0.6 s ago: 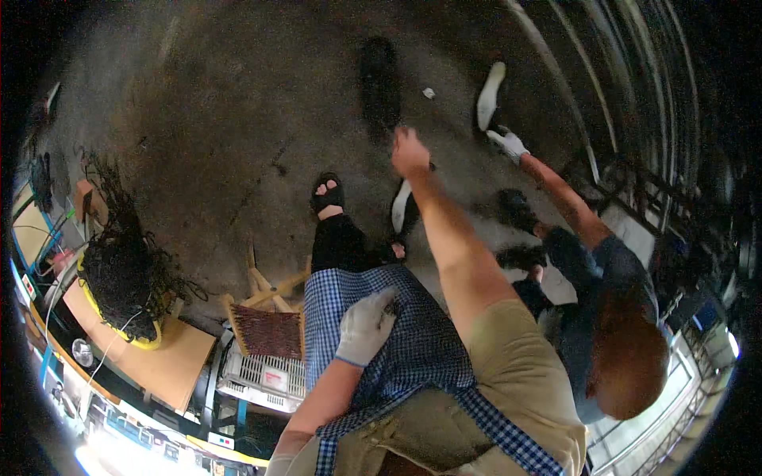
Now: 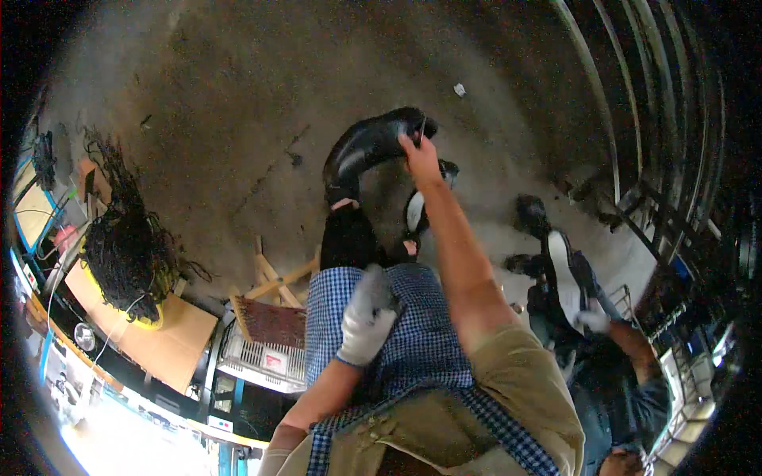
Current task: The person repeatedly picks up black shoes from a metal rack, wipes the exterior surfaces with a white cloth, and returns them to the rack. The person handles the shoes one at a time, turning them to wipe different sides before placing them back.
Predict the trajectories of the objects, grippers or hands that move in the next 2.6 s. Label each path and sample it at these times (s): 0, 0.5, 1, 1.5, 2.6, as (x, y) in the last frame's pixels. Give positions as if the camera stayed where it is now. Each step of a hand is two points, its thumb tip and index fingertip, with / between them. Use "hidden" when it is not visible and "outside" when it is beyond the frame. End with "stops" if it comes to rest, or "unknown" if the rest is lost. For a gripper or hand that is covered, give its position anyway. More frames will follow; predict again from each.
black shoe with white underside: (371, 143) (377, 265) (376, 272) hidden hidden
black shoe with white underside: (420, 205) (420, 205) (459, 183) (689, 361) (658, 458)
left hand: (391, 307)/(373, 273) (368, 281)/(353, 261) (390, 323)/(408, 332) unknown
right hand: (401, 137)/(404, 135) (449, 198)/(450, 203) (480, 203)/(467, 201) (668, 360)/(673, 358) (654, 451)/(665, 428)

